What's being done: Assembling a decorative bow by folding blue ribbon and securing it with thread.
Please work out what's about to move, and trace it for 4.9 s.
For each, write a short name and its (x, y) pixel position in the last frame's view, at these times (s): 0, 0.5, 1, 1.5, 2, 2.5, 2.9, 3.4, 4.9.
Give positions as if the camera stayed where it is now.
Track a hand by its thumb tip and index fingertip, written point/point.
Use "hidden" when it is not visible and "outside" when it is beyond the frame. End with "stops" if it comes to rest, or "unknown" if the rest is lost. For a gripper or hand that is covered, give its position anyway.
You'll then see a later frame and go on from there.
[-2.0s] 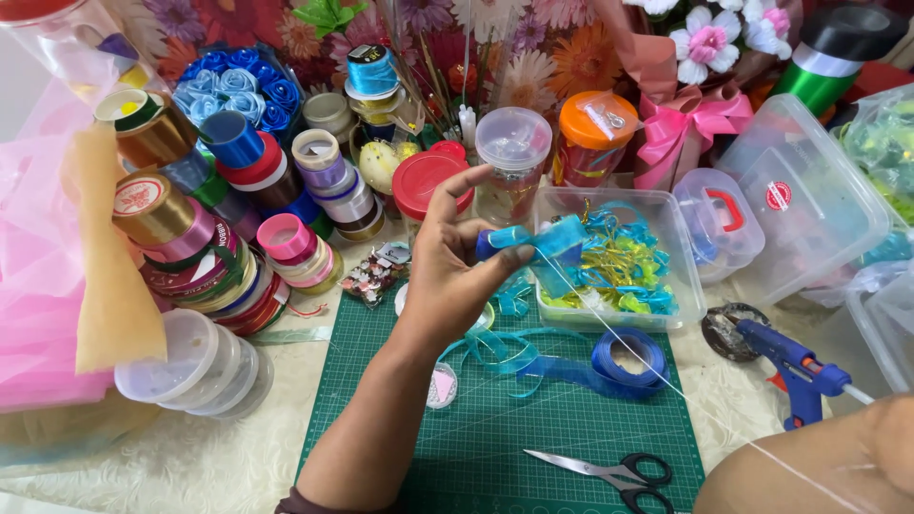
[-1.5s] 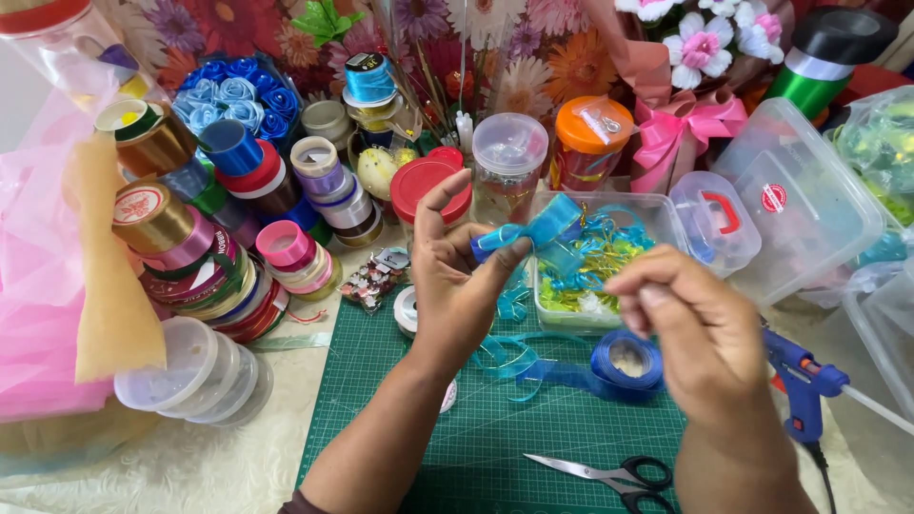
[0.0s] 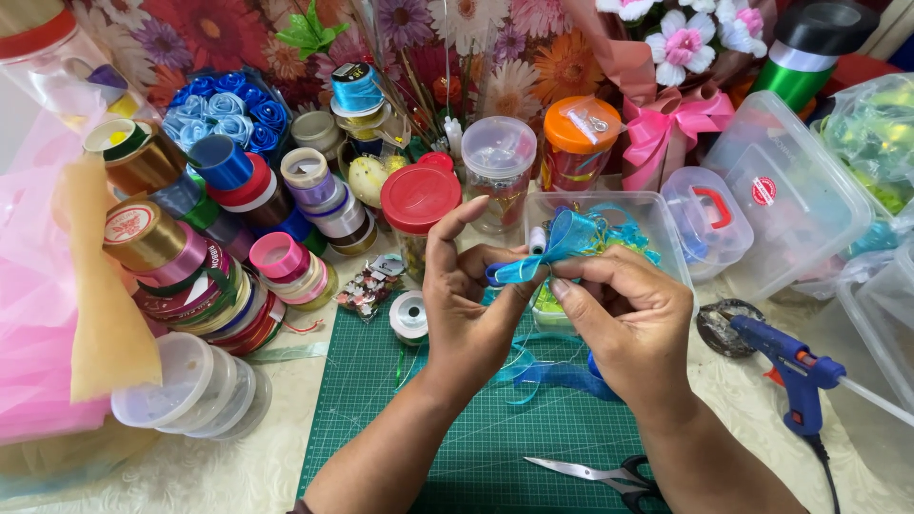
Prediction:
turquoise and blue ribbon bow: (544, 257) (548, 259) (539, 260) (529, 260) (524, 260) (527, 260) (545, 258) (548, 270) (462, 367)
needle with white thread: hidden hidden hidden hidden hidden hidden hidden (560, 266) (572, 351)
left hand: (541, 270)/(484, 206) (542, 271)/(491, 211) (533, 270)/(470, 201) (518, 266)/(463, 201) (513, 264)/(460, 199) (518, 261)/(461, 190) (540, 272)/(470, 198) (539, 273)/(492, 210) (452, 360)/(472, 240)
right hand: (556, 281)/(552, 271) (555, 280)/(553, 274) (547, 278)/(547, 274) (536, 277)/(535, 271) (528, 277)/(531, 273) (532, 276)/(535, 276) (549, 277)/(577, 269) (573, 269)/(572, 257) (592, 279)/(579, 268)

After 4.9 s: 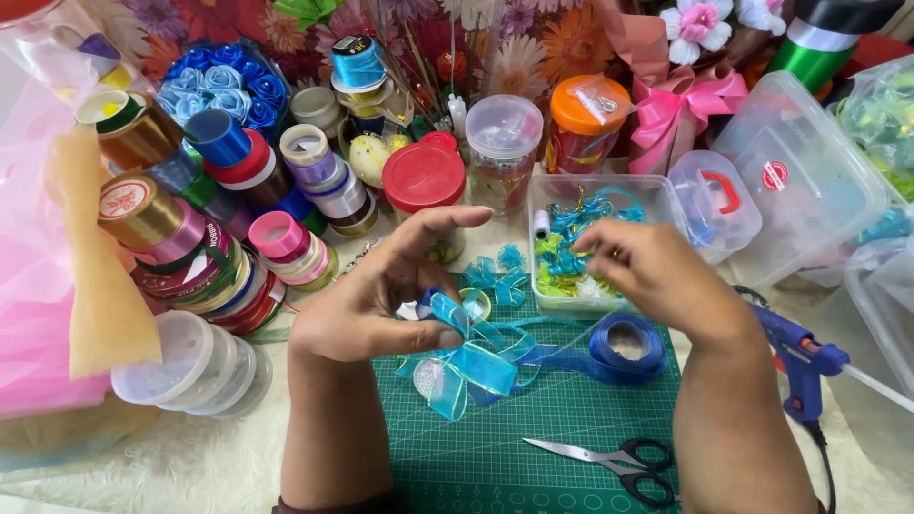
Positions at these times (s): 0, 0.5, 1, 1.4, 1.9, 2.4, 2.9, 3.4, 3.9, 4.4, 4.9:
turquoise and blue ribbon bow: (466, 350) (486, 345) (497, 333) (499, 335) (508, 331) (512, 322) (522, 313) (518, 299) (512, 295) (517, 285) (544, 232)
needle with white thread: (574, 336) (586, 305) (601, 267) (641, 263) (579, 247) (524, 308) (532, 295) (531, 293) (531, 288) (532, 283) hidden
left hand: (455, 343)/(478, 221) (487, 336)/(505, 219) (499, 327)/(517, 221) (501, 332)/(522, 222) (508, 322)/(525, 215) (509, 313)/(522, 208) (512, 302)/(528, 206) (515, 298)/(531, 203) (507, 296)/(521, 201) (522, 286)/(517, 188) (546, 246)/(486, 162)
right hand: (596, 264)/(584, 252) (514, 345)/(492, 318) (689, 178)/(679, 190) (779, 157)/(801, 138) (620, 199)/(607, 183) (536, 312)/(528, 316) (539, 293)/(544, 300) (537, 297)/(532, 293) (540, 288)/(538, 289) (533, 286)/(537, 288) (563, 244)/(564, 243)

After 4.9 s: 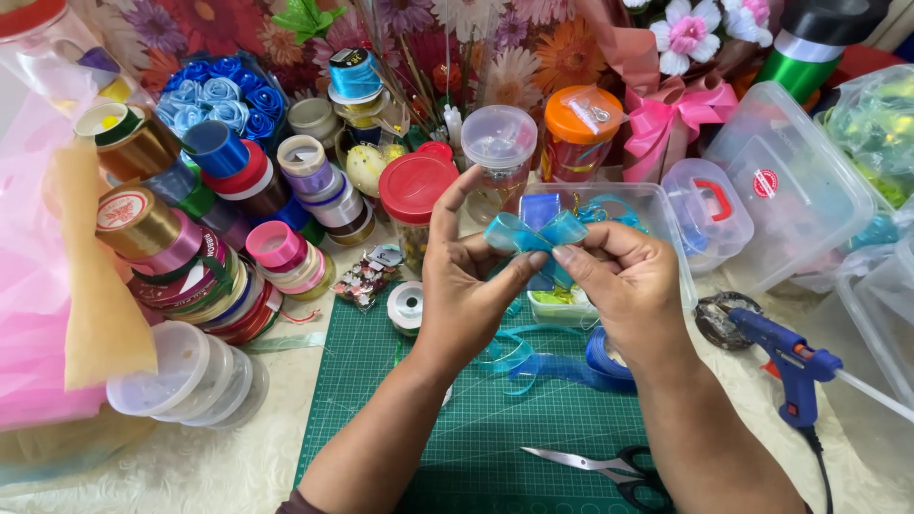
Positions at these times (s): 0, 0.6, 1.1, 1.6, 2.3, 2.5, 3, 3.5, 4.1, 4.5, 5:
left hand: (542, 254)/(482, 172) (552, 266)/(484, 172) (544, 260)/(492, 171) (533, 263)/(477, 167) (539, 269)/(499, 198) (539, 274)/(503, 190) (543, 257)/(522, 238) (540, 255)/(518, 238) (533, 247)/(511, 218) (525, 242)/(490, 191) (536, 253)/(518, 235)
right hand: (559, 252)/(560, 250) (558, 256)/(555, 245) (556, 261)/(560, 267) (556, 266)/(563, 266) (552, 260)/(556, 256) (545, 263)/(550, 257) (560, 255)/(562, 253) (566, 253)/(562, 255) (552, 253)/(553, 255) (533, 255)/(527, 251) (550, 250)/(548, 253)

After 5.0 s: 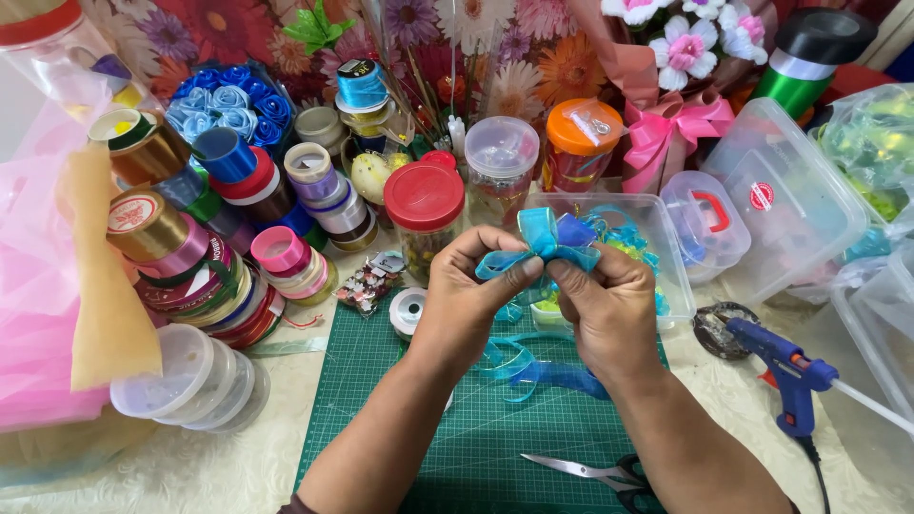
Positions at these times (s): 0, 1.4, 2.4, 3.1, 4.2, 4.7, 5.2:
turquoise and blue ribbon bow: (544, 246) (543, 245) (547, 248) (545, 251) (528, 277) (563, 321) (530, 249)
needle with white thread: hidden hidden hidden hidden hidden (566, 287) (532, 273)
left hand: (540, 259)/(522, 242) (539, 263)/(501, 193) (540, 263)/(490, 191) (542, 263)/(478, 184) (518, 295)/(488, 192) (542, 330)/(554, 235) (527, 263)/(507, 203)
right hand: (553, 257)/(550, 260) (551, 258)/(552, 263) (554, 263)/(553, 260) (547, 265)/(549, 261) (545, 281)/(531, 286) (574, 266)/(573, 271) (543, 276)/(535, 278)

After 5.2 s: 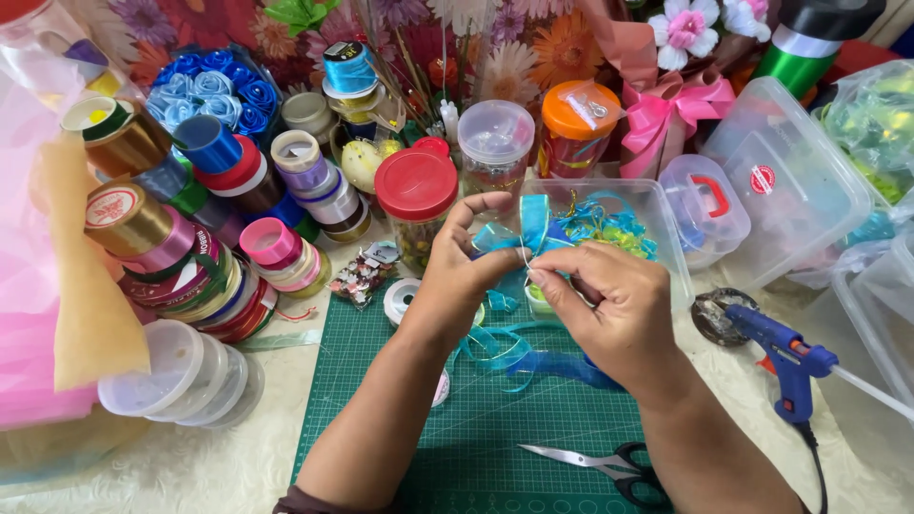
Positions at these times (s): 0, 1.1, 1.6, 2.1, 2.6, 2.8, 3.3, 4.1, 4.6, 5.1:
turquoise and blue ribbon bow: (526, 238) (570, 318) (523, 236) (536, 234) (540, 238) (532, 247) (533, 244) (510, 238) (503, 243) (513, 247)
needle with white thread: (527, 264) (565, 288) (531, 249) hidden hidden hidden hidden hidden hidden hidden
left hand: (522, 254)/(501, 192) (552, 330)/(563, 254) (523, 248)/(507, 219) (532, 249)/(518, 233) (536, 244)/(531, 241) (529, 242)/(532, 252) (529, 257)/(516, 234) (511, 245)/(471, 163) (500, 251)/(477, 194) (521, 256)/(498, 200)
right hand: (538, 267)/(530, 270) (564, 278)/(564, 278) (540, 260)/(537, 258) (543, 247)/(544, 244) (545, 253)/(546, 254) (543, 262)/(545, 261) (542, 263)/(543, 262) (526, 261)/(537, 265) (521, 271)/(530, 272) (523, 261)/(531, 273)

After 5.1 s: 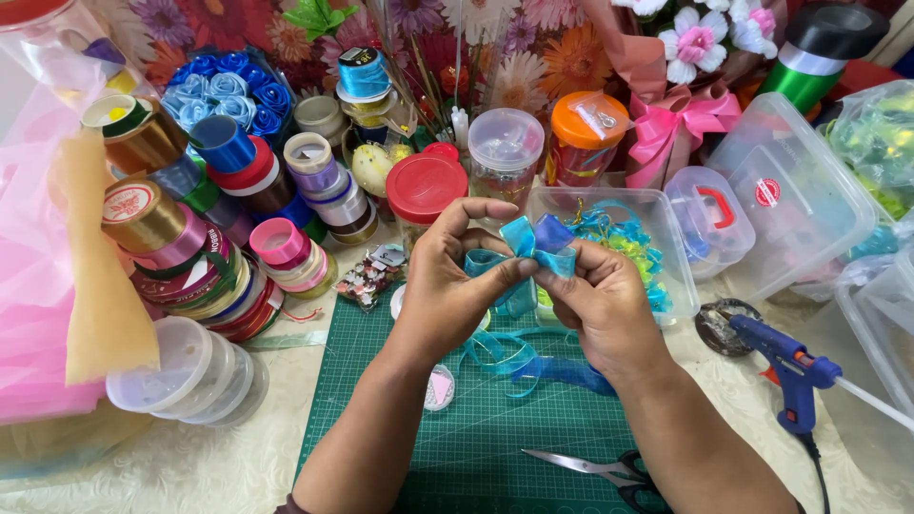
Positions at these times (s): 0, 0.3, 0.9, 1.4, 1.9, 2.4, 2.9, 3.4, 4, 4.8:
turquoise and blue ribbon bow: (526, 251) (533, 250) (529, 264) (550, 237) (556, 238) (557, 239) (549, 242) (555, 290) (566, 304) (541, 228)
left hand: (535, 260)/(513, 204) (536, 261)/(518, 229) (525, 267)/(513, 226) (549, 247)/(504, 199) (550, 251)/(498, 201) (554, 252)/(504, 193) (538, 251)/(492, 194) (549, 301)/(538, 276) (560, 312)/(554, 305) (534, 236)/(526, 232)
right hand: (535, 265)/(542, 278) (542, 265)/(549, 277) (538, 276)/(543, 279) (554, 252)/(553, 252) (558, 258)/(555, 251) (560, 257)/(557, 251) (546, 257)/(549, 263) (545, 282)/(553, 287) (578, 278)/(576, 276) (560, 243)/(562, 237)

